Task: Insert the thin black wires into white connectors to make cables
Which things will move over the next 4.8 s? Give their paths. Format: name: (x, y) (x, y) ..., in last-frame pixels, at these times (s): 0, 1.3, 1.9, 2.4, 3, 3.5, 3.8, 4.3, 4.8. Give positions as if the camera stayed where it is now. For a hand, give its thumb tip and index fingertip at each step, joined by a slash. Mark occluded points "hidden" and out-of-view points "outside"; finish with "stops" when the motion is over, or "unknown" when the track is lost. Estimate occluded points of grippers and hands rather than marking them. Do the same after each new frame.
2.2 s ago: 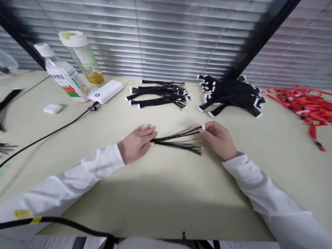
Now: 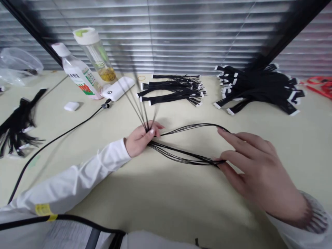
black wire bundle with white connectors: (182, 151) (177, 161) (170, 162) (171, 169) (173, 157) (175, 156) (176, 159) (177, 164) (178, 168)
left hand: (156, 130)/(158, 138) (144, 155)/(141, 154) (151, 136)/(144, 147) (150, 134)/(148, 148) (142, 132)/(149, 144) (149, 133)/(153, 145) (152, 134)/(155, 147) (159, 138)/(156, 151) (160, 140)/(156, 152)
right hand: (222, 160)/(223, 163) (233, 134)/(234, 127) (159, 132)/(166, 136) (155, 138)/(157, 132) (189, 154)/(190, 159) (186, 162)/(194, 174) (176, 162)/(185, 173) (172, 163)/(175, 172) (169, 163)/(173, 172)

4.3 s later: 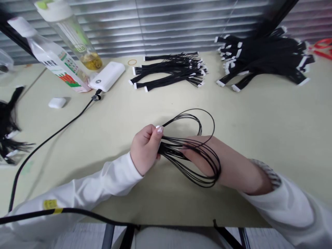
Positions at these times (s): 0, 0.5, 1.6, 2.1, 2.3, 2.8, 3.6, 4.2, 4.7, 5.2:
black wire bundle with white connectors: (187, 151) (188, 155) (190, 158) (188, 158) (188, 158) (188, 160) (186, 153) (186, 156) (186, 158) (187, 164)
left hand: (163, 125)/(161, 140) (165, 126)/(162, 141) (163, 127)/(164, 145) (161, 125)/(161, 147) (162, 125)/(161, 146) (165, 128)/(162, 149) (162, 126)/(160, 143) (158, 125)/(159, 143) (162, 126)/(162, 143) (166, 130)/(164, 146)
right hand: (182, 150)/(185, 160) (178, 151)/(182, 160) (197, 134)/(193, 131) (191, 140)/(191, 145) (191, 139)/(190, 144) (190, 141)/(187, 145) (193, 138)/(198, 148) (193, 147)/(183, 154) (175, 156)/(181, 158) (172, 153)/(178, 162)

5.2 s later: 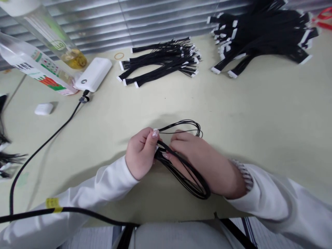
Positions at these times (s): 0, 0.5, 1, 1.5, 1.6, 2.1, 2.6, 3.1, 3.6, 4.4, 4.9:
black wire bundle with white connectors: (183, 162) (184, 161) (183, 160) (184, 156) (186, 157) (183, 161) (184, 162) (184, 163) (180, 152) (182, 154) (183, 152)
left hand: (157, 129)/(158, 146) (159, 130)/(159, 146) (160, 128)/(160, 144) (156, 128)/(158, 145) (154, 128)/(158, 146) (157, 133)/(160, 149) (160, 133)/(160, 149) (163, 136)/(159, 153) (146, 125)/(154, 138) (151, 128)/(156, 143) (150, 127)/(156, 141)
right hand: (166, 152)/(174, 160) (164, 153)/(169, 158) (178, 151)/(183, 157) unknown

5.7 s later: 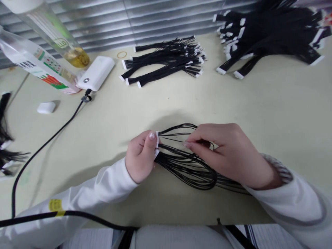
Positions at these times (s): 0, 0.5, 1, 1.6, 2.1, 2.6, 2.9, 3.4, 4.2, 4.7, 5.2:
black wire bundle with white connectors: (187, 160) (186, 161) (188, 164) (184, 158) (183, 154) (185, 158) (185, 159) (189, 162) (187, 166) (189, 168) (186, 160)
left hand: (153, 131)/(157, 150) (154, 131)/(157, 151) (161, 135)/(159, 155) (160, 132)/(160, 149) (148, 126)/(156, 143) (152, 129)/(157, 146) (154, 129)/(159, 145) (158, 132)/(160, 150) (163, 137)/(160, 155) (165, 139)/(163, 156) (158, 130)/(162, 143)
right hand: (191, 143)/(190, 150) (190, 144)/(188, 151) (186, 145)/(183, 150) (183, 154)/(197, 159) (188, 157)/(202, 168) (175, 158)/(185, 167) (179, 159)/(185, 165) unknown

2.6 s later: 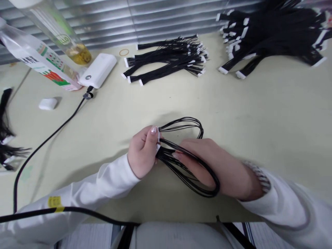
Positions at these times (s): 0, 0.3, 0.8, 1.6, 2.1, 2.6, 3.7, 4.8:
black wire bundle with white connectors: (187, 156) (186, 157) (190, 160) (189, 163) (190, 166) (188, 158) (185, 153) (189, 166)
left hand: (155, 126)/(159, 144) (156, 126)/(160, 143) (160, 130)/(162, 148) (165, 134)/(161, 153) (167, 136)/(165, 154) (160, 128)/(163, 141) (156, 125)/(160, 140) (166, 137)/(164, 154)

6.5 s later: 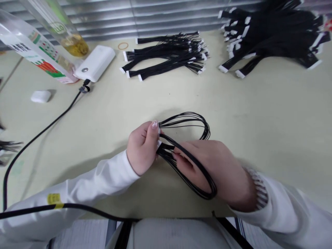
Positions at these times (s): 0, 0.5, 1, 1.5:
left hand: (156, 120)/(162, 137) (158, 123)/(162, 139) (158, 124)/(161, 142) (158, 124)/(159, 144)
right hand: (177, 155)/(182, 162) (246, 122)/(240, 86) (196, 136)/(199, 147) (195, 135)/(200, 146)

